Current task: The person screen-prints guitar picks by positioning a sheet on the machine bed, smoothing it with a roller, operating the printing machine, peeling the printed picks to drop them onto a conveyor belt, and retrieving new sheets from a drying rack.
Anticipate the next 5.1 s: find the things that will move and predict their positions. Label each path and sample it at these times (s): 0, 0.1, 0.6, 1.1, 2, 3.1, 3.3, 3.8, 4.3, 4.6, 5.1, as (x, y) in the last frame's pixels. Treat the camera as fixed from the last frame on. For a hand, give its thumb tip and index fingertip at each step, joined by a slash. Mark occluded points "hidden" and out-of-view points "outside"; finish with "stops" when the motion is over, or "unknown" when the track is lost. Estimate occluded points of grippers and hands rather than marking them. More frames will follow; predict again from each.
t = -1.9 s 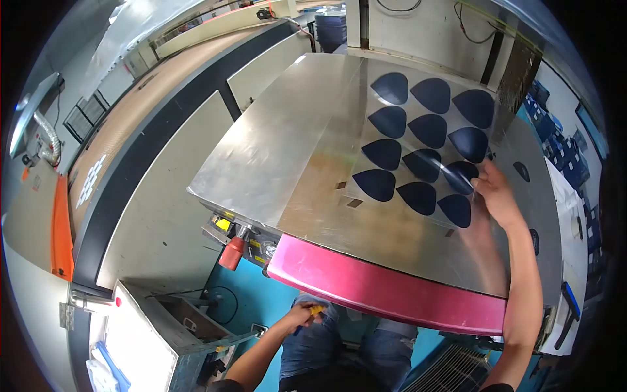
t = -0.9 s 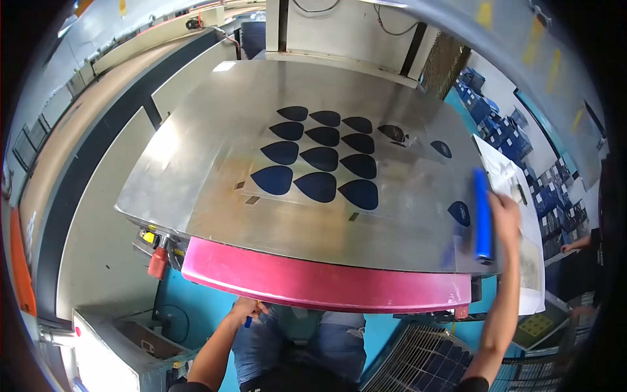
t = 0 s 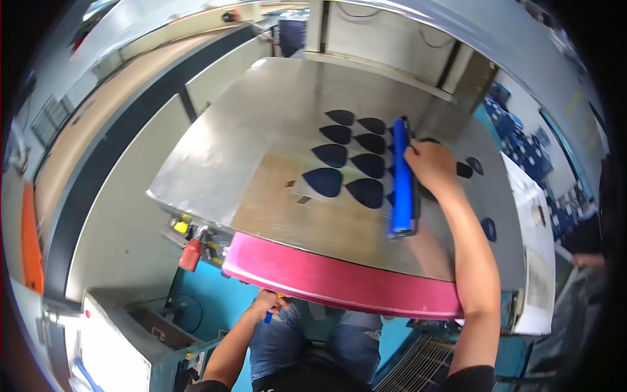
blue roller with black handle: (405, 176) (444, 190) (534, 307) (540, 286) stops
yellow and blue hand tool: (274, 305) (274, 306) (282, 309) (340, 333) (434, 381) (241, 248) (277, 158) (298, 141) (83, 187) (119, 232) (229, 325)
clear sheet of twelve picks: (369, 154) (369, 154) (369, 154) (369, 154) (369, 154) (369, 154) (369, 154) (365, 144) (71, 152) (53, 191) (53, 191)
clear sheet of twelve picks: hidden hidden hidden hidden (458, 387) (375, 333) (396, 309) (411, 306) (400, 261) (399, 159) (382, 143)
left hand: (280, 292)/(286, 295) (281, 291)/(288, 295) (288, 301)/(293, 301) (348, 328)/(348, 332) (438, 382)/(436, 374) (258, 240)/(261, 239) (294, 145)/(289, 136) (309, 117)/(313, 121) (72, 176)/(75, 171) (114, 209)/(123, 206) (238, 318)/(245, 315)
right hand: (409, 150)/(413, 150) (454, 170)/(454, 164) (545, 306)/(542, 313) (518, 351)/(519, 352) outside (418, 361)/(419, 332) (438, 344)/(442, 313) (445, 343)/(451, 318) (453, 297)/(453, 273) (444, 198)/(442, 182) (429, 173)/(422, 153)

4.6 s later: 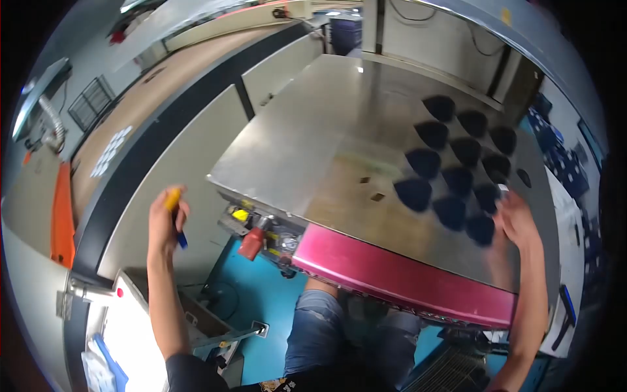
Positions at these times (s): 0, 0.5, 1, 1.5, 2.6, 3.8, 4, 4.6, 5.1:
blue roller with black handle: (567, 307) (567, 307) (567, 307) (567, 307) (568, 305) (381, 154) (466, 181) (559, 322) (568, 304)
yellow and blue hand tool: (175, 214) (279, 317) (324, 303) (321, 303) (319, 306) (324, 304) (323, 302) (333, 304) (398, 346)
clear sheet of twelve picks: (461, 166) (448, 148) (440, 148) (451, 151) (434, 159) stops
left hand: (172, 190)/(182, 188) (289, 311)/(297, 308) (334, 294)/(341, 295) (334, 292)/(339, 295) (331, 293)/(335, 295) (334, 290)/(339, 290) (334, 290)/(339, 292) (339, 296)/(344, 299) (404, 343)/(401, 347)
right hand: (499, 206)/(498, 191) (489, 181)/(483, 161) (484, 182)/(480, 162) (493, 186)/(487, 164) (563, 311)/(571, 306) (396, 129)/(402, 134) (474, 154)/(474, 156) (569, 325)/(567, 328) outside

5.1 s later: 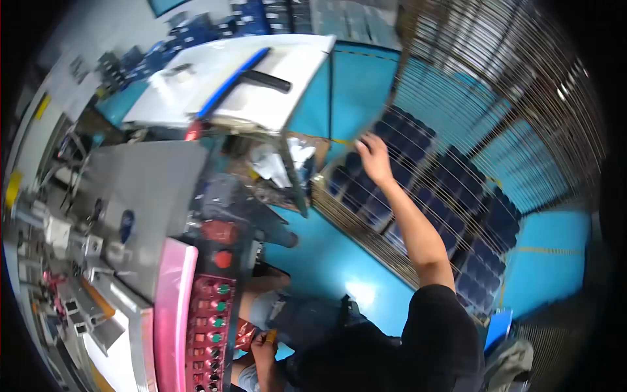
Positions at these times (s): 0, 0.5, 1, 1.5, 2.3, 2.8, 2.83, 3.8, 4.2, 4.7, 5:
yellow and blue hand tool: (271, 339) (285, 327) (341, 274) outside outside (120, 379) (120, 381) outside outside outside outside
clear sheet of twelve picks: (111, 335) (111, 335) (111, 335) (111, 335) (111, 335) (103, 351) (102, 354) hidden hidden hidden hidden
clear sheet of twelve picks: hidden (500, 222) (474, 207) (278, 328) (190, 362) (191, 342) (192, 339) (101, 315) (101, 323) (102, 331) (111, 332)
left hand: (269, 332)/(274, 334) (280, 318)/(291, 318) (346, 272)/(340, 266) outside (127, 391)/(127, 388) (103, 371)/(105, 366) (103, 374)/(105, 368) outside outside (249, 389)/(253, 384) (244, 386)/(251, 383)
right hand: (364, 145)/(367, 139) (491, 229)/(484, 226) (472, 205)/(469, 210) (303, 307)/(291, 302) (188, 350)/(171, 331) (197, 327)/(178, 306) (200, 324)/(181, 304) (100, 299)/(92, 295) (99, 310)/(91, 306) (100, 318)/(90, 313) (110, 281)/(99, 269)

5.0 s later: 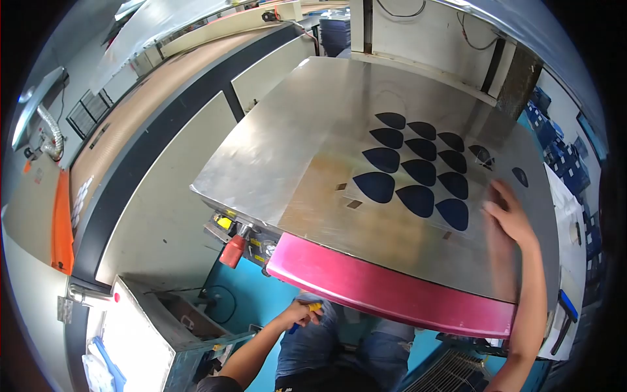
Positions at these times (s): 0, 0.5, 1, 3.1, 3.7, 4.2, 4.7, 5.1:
blue roller with black handle: (568, 307) (565, 314) (493, 185) (568, 308) stops
yellow and blue hand tool: (308, 313) (310, 312) (312, 312) (385, 363) (425, 391) (423, 376) (302, 325) (326, 162)
clear sheet of twelve picks: hidden hidden hidden hidden outside outside (417, 361) (445, 336)
left hand: (319, 306)/(320, 312) (321, 305)/(322, 313) (323, 304)/(323, 313) (393, 362)/(387, 368) outside/(427, 391) (435, 380)/(444, 370) (325, 318)/(329, 324) (337, 154)/(334, 152)
right hand: (498, 205)/(502, 184) (574, 319)/(573, 319) (497, 161)/(499, 153) outside outside outside (474, 369)/(475, 368) (483, 357)/(487, 338)

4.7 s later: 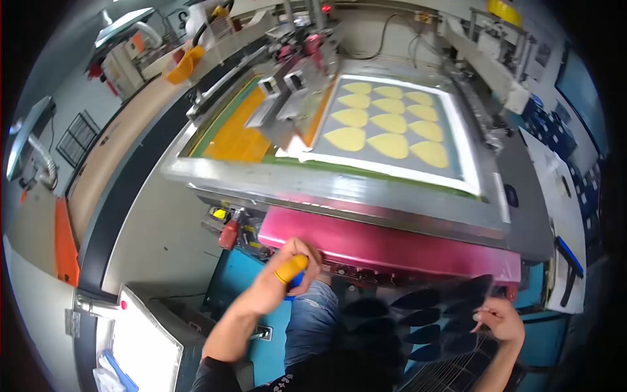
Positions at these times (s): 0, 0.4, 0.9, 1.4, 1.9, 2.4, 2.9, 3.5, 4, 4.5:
blue roller with black handle: (569, 259) (569, 259) (569, 259) (569, 259) (569, 259) (569, 259) (569, 259) (570, 259) (492, 170) (324, 137)
yellow and blue hand tool: (292, 270) (302, 144) (322, 130) (266, 179) (202, 241) (308, 294) (312, 295) (312, 293) (319, 293) (314, 293)
clear sheet of twelve picks: (386, 137) (386, 137) (374, 123) (243, 130) (110, 164) (110, 164) (110, 164) hidden hidden hidden
clear sheet of twelve picks: (419, 320) (440, 288) (443, 288) (431, 198) (408, 126) (398, 123) (391, 125) (387, 134) stops
left hand: (311, 259)/(317, 269) (310, 136)/(309, 136) (336, 108)/(338, 111) unknown
right hand: (478, 319)/(480, 318) (483, 302)/(483, 283) (480, 310)/(483, 288) unknown

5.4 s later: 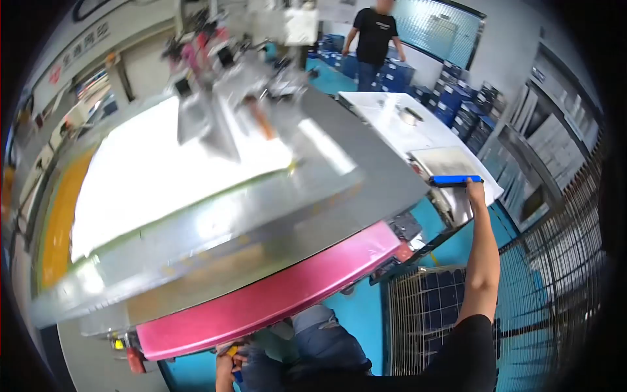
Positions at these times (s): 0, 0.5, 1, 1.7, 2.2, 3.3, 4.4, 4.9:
yellow and blue hand tool: (234, 361) (239, 351) (238, 354) (310, 351) (340, 349) (237, 377) (130, 231) hidden
clear sheet of twelve picks: hidden hidden hidden (450, 355) (450, 348) (312, 342) (313, 307) (255, 253)
left hand: (232, 348)/(240, 348) (239, 344)/(246, 345) (239, 348)/(246, 348) (313, 344)/(317, 346) (347, 346)/(348, 347) (239, 366)/(238, 354) (123, 203)/(130, 201) unknown
right hand: (465, 175)/(466, 182) (468, 223)/(473, 218) (447, 320)/(456, 318) (435, 329)/(434, 332) (436, 323)/(429, 319) (384, 343)/(367, 317) (358, 321)/(349, 294) (309, 261)/(300, 234)

